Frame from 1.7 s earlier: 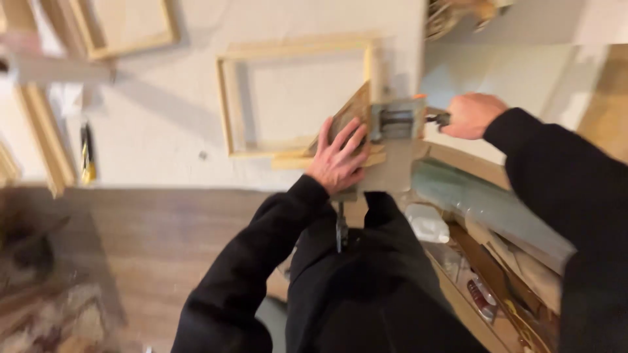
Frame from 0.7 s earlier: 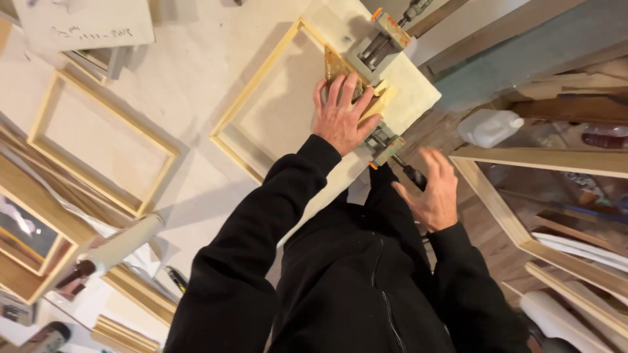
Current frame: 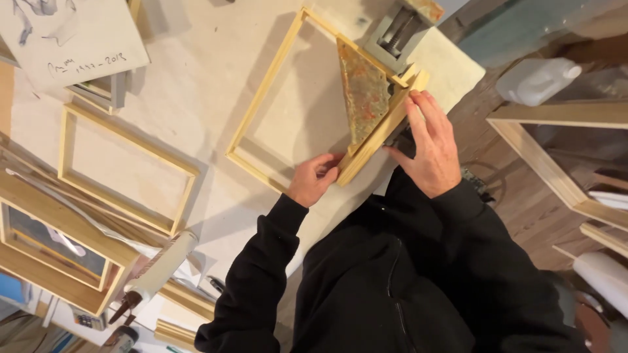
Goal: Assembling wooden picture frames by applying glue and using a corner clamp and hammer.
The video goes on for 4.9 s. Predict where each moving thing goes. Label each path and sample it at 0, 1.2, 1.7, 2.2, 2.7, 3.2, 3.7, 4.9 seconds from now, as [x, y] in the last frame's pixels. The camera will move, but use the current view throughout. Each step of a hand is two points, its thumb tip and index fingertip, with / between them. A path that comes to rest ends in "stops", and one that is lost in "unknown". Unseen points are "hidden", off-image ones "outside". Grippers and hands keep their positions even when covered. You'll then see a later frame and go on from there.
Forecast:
light wooden picture frame: [316, 110] [321, 108] [298, 107] [302, 107] [313, 102] [306, 108] [312, 109] [311, 103]
mitred wooden strip: [381, 130] [380, 144] [369, 136] [366, 136] [372, 132] [361, 138] [361, 133] [355, 136]
left hand: [336, 169]/[340, 155] [340, 168]/[344, 157] [335, 167]/[338, 155] [336, 167]/[340, 154] [346, 155]/[346, 137] [394, 123]/[419, 86] [392, 126]/[410, 96] [388, 126]/[406, 96]
right hand: [389, 153]/[408, 99] [409, 153]/[421, 119] [420, 92]/[438, 84] [420, 89]/[431, 85] [418, 86]/[428, 85] [416, 85]/[425, 85] [428, 77]/[425, 84] [438, 109]/[433, 98]

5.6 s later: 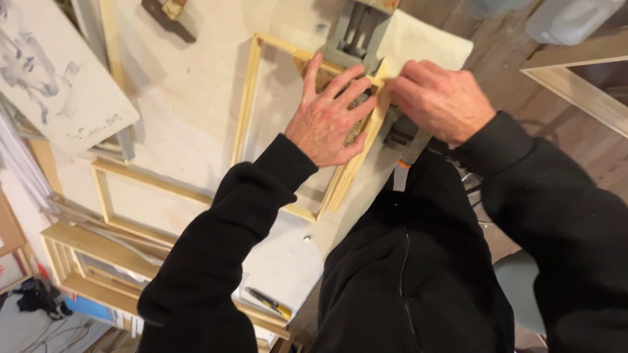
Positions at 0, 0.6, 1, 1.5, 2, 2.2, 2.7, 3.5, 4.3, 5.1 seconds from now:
mitred wooden strip: [359, 147] [359, 147] [359, 147] [363, 132] [362, 130] [356, 137] stops
black-handled clamp screw: hidden [456, 136] [456, 136] hidden hidden hidden [463, 128] [448, 136] [439, 142] [450, 138]
left hand: [361, 134]/[365, 101] [366, 125]/[371, 91] [371, 121]/[378, 86] [375, 116]/[382, 81] [372, 116]/[379, 81] [371, 116]/[377, 82] [372, 117]/[377, 84] [362, 122]/[370, 89] [378, 110]/[378, 83] [386, 90]/[384, 81]
right hand: [396, 97]/[396, 85] [444, 77]/[448, 70] [444, 61]/[458, 66] [406, 85]/[413, 56] [402, 87]/[410, 58] [419, 106]/[427, 80] [473, 142]/[468, 120] [436, 145]/[451, 139] [430, 153]/[448, 155] [433, 149]/[442, 142]

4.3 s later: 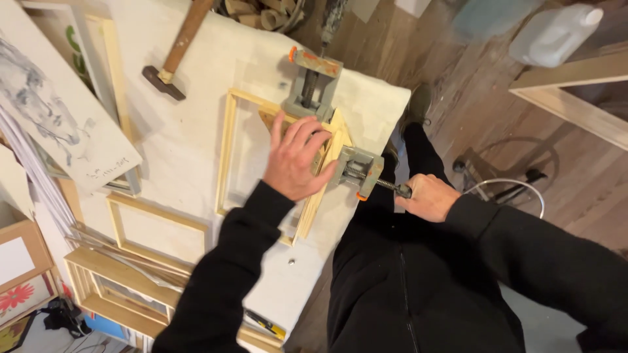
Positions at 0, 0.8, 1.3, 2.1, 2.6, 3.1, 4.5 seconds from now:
black-handled clamp screw: [402, 190] [409, 189] [407, 187] [351, 240] stops
small stack of metal V-nails: [291, 261] [291, 261] [291, 261] [291, 261] [301, 252] [356, 326] [307, 251]
left hand: [333, 162]/[332, 137] [341, 143]/[340, 135] [336, 122]/[324, 97] [306, 299]/[301, 295] [308, 252]/[304, 251] [370, 312]/[368, 302] [315, 240]/[310, 238]
right hand: [398, 200]/[417, 201] [397, 197]/[410, 188] [397, 194]/[412, 187] [410, 218]/[411, 209] [392, 259]/[380, 248] [363, 330]/[346, 331] [375, 272]/[377, 272]

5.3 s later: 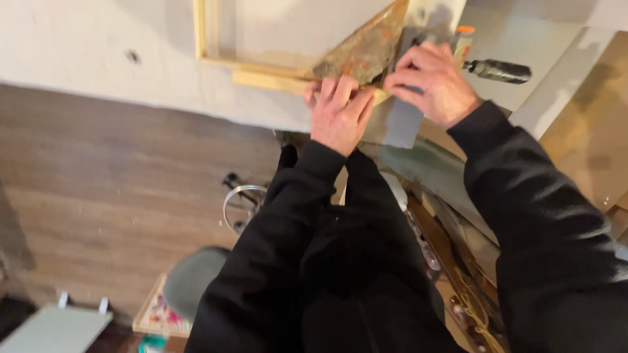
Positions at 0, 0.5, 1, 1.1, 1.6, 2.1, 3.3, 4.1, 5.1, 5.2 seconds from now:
wooden-handled hammer: hidden hidden hidden hidden [475, 154] [431, 170] [432, 169] [425, 168] [420, 175] [405, 174]
left hand: [373, 98]/[372, 93] [379, 98]/[374, 90] [381, 94]/[381, 89] [382, 95]/[382, 90] [377, 103]/[377, 100] [378, 106]/[375, 99] [378, 106]/[375, 98] [376, 106]/[373, 100] [367, 102]/[366, 41] [363, 104]/[366, 39]

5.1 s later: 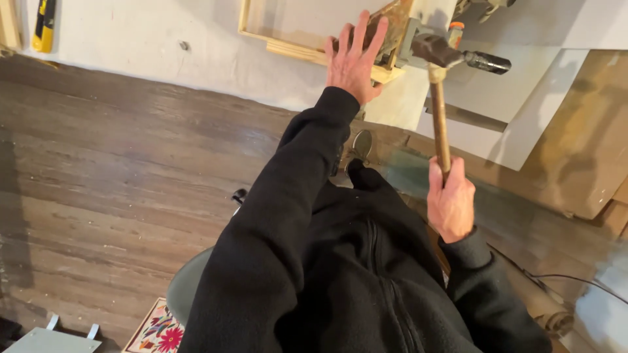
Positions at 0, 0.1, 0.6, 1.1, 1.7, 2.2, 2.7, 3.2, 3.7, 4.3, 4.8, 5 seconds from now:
wooden-handled hammer: [439, 110] [423, 117] [435, 113] [432, 112] [455, 94] outside hidden hidden hidden hidden hidden hidden
black-handled clamp screw: [483, 62] [483, 62] [483, 62] [483, 62] [483, 62] [483, 62] [483, 62] [470, 60] [480, 70] [488, 48] [485, 58] [489, 53]
black-handled clamp screw: hidden hidden hidden hidden hidden hidden [344, 137] [347, 146] [342, 154] [342, 162] [339, 151] [335, 163]
left hand: [381, 83]/[384, 17] [377, 86]/[384, 17] [377, 86]/[382, 18] [376, 84]/[381, 17] [376, 86]/[381, 18] [383, 82]/[393, 55] [357, 140]/[334, 131] [357, 144]/[350, 161] [351, 164]/[333, 161] [334, 157]/[350, 163] [333, 161]/[339, 163] [323, 163]/[344, 169]
right hand: [434, 165]/[441, 166] [428, 160]/[436, 160] [429, 159]/[436, 160] [431, 159]/[437, 158] [448, 150]/[452, 149] outside outside [463, 68]/[473, 65] [492, 54]/[481, 82] [483, 52]/[497, 45] [502, 52]/[489, 65] [496, 65]/[496, 55]

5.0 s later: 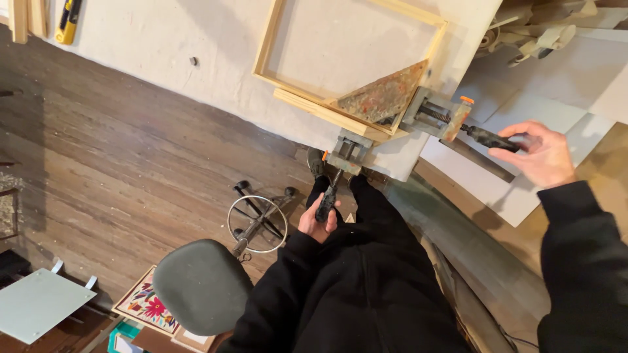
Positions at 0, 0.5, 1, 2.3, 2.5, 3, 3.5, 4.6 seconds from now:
light wooden picture frame: [348, 54] [348, 54] [338, 54] outside outside [276, 68] [290, 137] [218, 154]
black-handled clamp screw: [489, 138] [485, 134] [473, 132] [481, 212] stops
black-handled clamp screw: [327, 201] [327, 207] [328, 217] stops
left hand: [317, 195]/[336, 206] [366, 133]/[333, 93] [370, 114]/[352, 63] [134, 29]/outside [94, 101]/[38, 29] [86, 191]/[22, 125] [5, 204]/outside outside
right hand: [496, 148]/[499, 138] [495, 141]/[508, 142] [495, 131]/[506, 132] [488, 21]/outside [423, 136]/[441, 103] [330, 233]/[347, 209] [336, 269]/[355, 246] [52, 300]/outside

